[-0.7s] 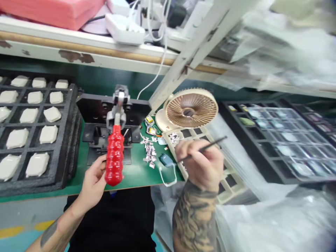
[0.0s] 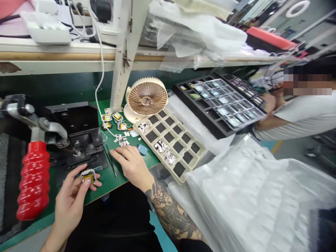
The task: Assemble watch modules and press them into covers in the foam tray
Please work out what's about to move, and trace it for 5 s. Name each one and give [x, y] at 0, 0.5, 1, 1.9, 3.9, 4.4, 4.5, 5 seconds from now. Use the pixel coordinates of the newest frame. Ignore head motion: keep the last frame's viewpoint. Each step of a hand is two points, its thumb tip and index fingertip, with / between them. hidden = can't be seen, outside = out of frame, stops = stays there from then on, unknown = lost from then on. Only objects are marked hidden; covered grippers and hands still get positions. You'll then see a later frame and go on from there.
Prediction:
cream watch cover: hidden hidden hidden hidden outside outside [276, 250] [141, 188]
left hand: [89, 177]/[86, 165] [89, 179]/[89, 169] [94, 179]/[95, 175] [97, 182]/[99, 187] unknown
right hand: [120, 157]/[111, 152] [158, 151]/[159, 154] [141, 151]/[138, 148] [99, 178]/[92, 180] outside outside outside/[273, 241] [147, 189]/[139, 184]

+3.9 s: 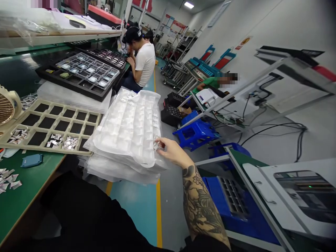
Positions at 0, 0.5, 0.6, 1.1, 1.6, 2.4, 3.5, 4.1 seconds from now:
cream watch cover: [156, 145] [149, 141] [138, 141] outside outside outside outside outside
right hand: [160, 149]/[155, 143] [150, 142]/[146, 139] [143, 143]/[136, 138] [15, 197]/outside outside outside unknown

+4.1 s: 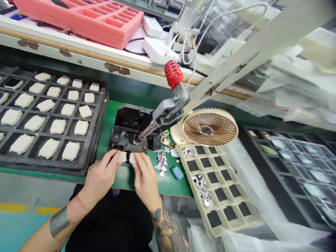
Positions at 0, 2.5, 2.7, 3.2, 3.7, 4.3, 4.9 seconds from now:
black tweezers: hidden [165, 175] [163, 176] [163, 192] [164, 179] [172, 184] [166, 181]
watch module with yellow battery: hidden [117, 195] [122, 183] [130, 166] stops
left hand: [118, 162]/[123, 152] [114, 184]/[123, 177] [138, 164]/[140, 158] [134, 169]/[138, 159] [137, 172]/[138, 160] [136, 168]/[136, 157] [131, 165]/[137, 156]
right hand: [137, 163]/[131, 152] [165, 178]/[162, 173] [157, 173]/[154, 170] [147, 181]/[146, 174] [147, 172]/[146, 169] [160, 179]/[160, 174] [155, 174]/[153, 171]

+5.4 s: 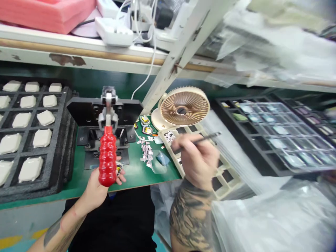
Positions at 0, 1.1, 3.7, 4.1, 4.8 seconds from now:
black tweezers: [198, 141] [136, 163] [136, 163] hidden hidden
cream watch cover: hidden hidden outside [125, 173] [120, 175]
left hand: [118, 170]/[120, 158] [118, 170]/[119, 166] [123, 178]/[119, 161] [122, 176]/[120, 158] [117, 176]/[122, 169]
right hand: [183, 139]/[177, 145] [181, 162]/[179, 161] outside [130, 179]/[126, 172] [126, 172]/[123, 173]

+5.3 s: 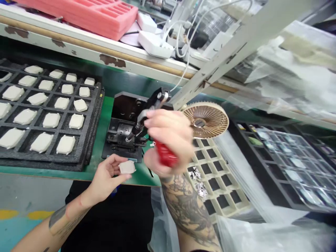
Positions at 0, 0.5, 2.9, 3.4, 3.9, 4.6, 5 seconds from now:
black tweezers: hidden hidden hidden hidden [154, 169] [167, 184] [166, 179]
red-handled press lever: [166, 151] [146, 153] stops
watch module with yellow battery: hidden [2, 75] [2, 75] [48, 114] [109, 166] [130, 163] [131, 163]
cream watch cover: [127, 167] [115, 173] hidden hidden hidden hidden hidden
left hand: [132, 174]/[127, 164] [115, 177]/[119, 165] outside unknown
right hand: [161, 146]/[142, 121] [133, 159]/[127, 147] unknown

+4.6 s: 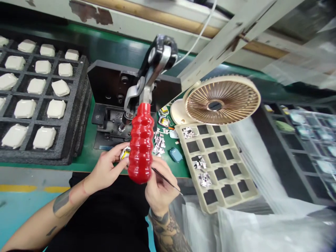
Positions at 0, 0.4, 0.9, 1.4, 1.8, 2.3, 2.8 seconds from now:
black tweezers: [165, 179] [165, 174] [162, 171] [179, 172] [180, 141] [148, 152] [148, 152]
ring-shaped adhesive liner: hidden hidden hidden [143, 190] [157, 124] [148, 123] [148, 123]
left hand: [129, 159]/[132, 144] [129, 160]/[132, 144] [128, 157]/[130, 142] [122, 151]/[127, 141] [127, 154]/[128, 150] [127, 157]/[125, 151] [131, 160]/[128, 154]
right hand: [147, 166]/[146, 161] [141, 163]/[142, 158] [142, 166]/[141, 162] [184, 171]/[174, 173] [171, 133]/[170, 124] [198, 162]/[194, 158] [200, 164]/[196, 166]

